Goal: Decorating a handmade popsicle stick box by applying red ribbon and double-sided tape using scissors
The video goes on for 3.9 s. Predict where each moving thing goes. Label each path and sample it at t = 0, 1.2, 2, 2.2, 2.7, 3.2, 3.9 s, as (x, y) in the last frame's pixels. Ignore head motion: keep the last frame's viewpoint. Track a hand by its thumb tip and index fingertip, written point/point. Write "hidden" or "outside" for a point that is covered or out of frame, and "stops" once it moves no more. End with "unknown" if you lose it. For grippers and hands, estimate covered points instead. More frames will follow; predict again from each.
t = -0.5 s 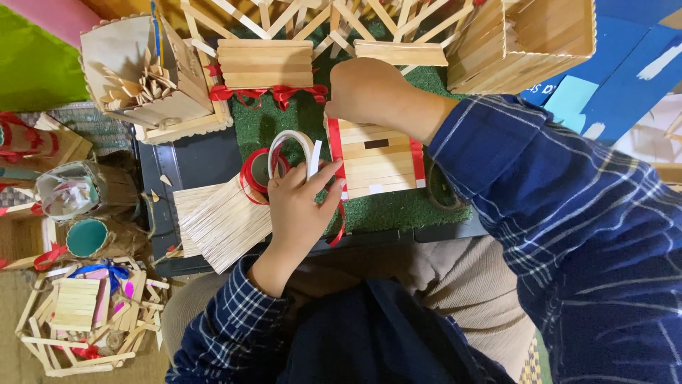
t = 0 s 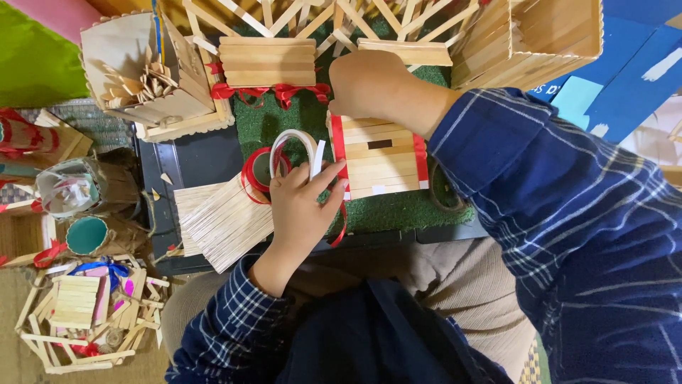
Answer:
white double-sided tape roll: (294, 157) (294, 157) (291, 154) (290, 145) (241, 139) (249, 142) (249, 142)
left hand: (343, 180)/(343, 163) (342, 180)/(344, 163) (333, 177)/(343, 160) (310, 172)/(330, 146) (273, 174)/(277, 132) (346, 194)/(326, 160) (351, 198)/(329, 154)
right hand: (334, 103)/(357, 105) (333, 108)/(370, 108) (408, 115)/(409, 113) (466, 136)/(461, 141) (459, 127)/(457, 132) (436, 146)/(433, 123) (435, 164)/(423, 123)

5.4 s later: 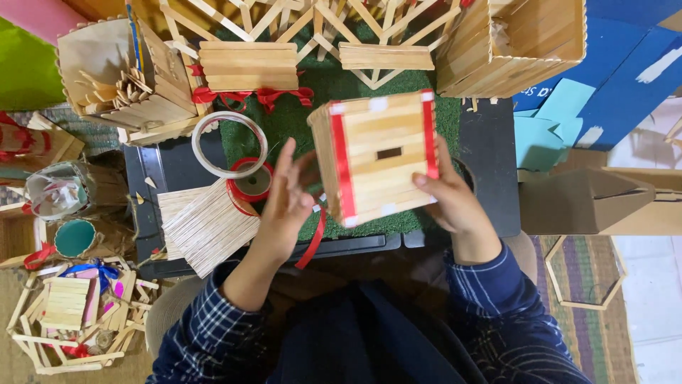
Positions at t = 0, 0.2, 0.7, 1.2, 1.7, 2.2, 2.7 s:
popsicle stick box with red ribbon trim and slot: (378, 157) (361, 170) (345, 164) (339, 157) stops
left hand: (312, 194)/(297, 142) (330, 210)/(317, 151) (342, 203)/(299, 155) (353, 212)/(291, 155) stops
right hand: (414, 172)/(413, 129) (398, 186)/(401, 138) (374, 227)/(371, 221) (355, 231)/(351, 227) (353, 227)/(355, 229) (353, 227)/(355, 230) (356, 222)/(352, 229)

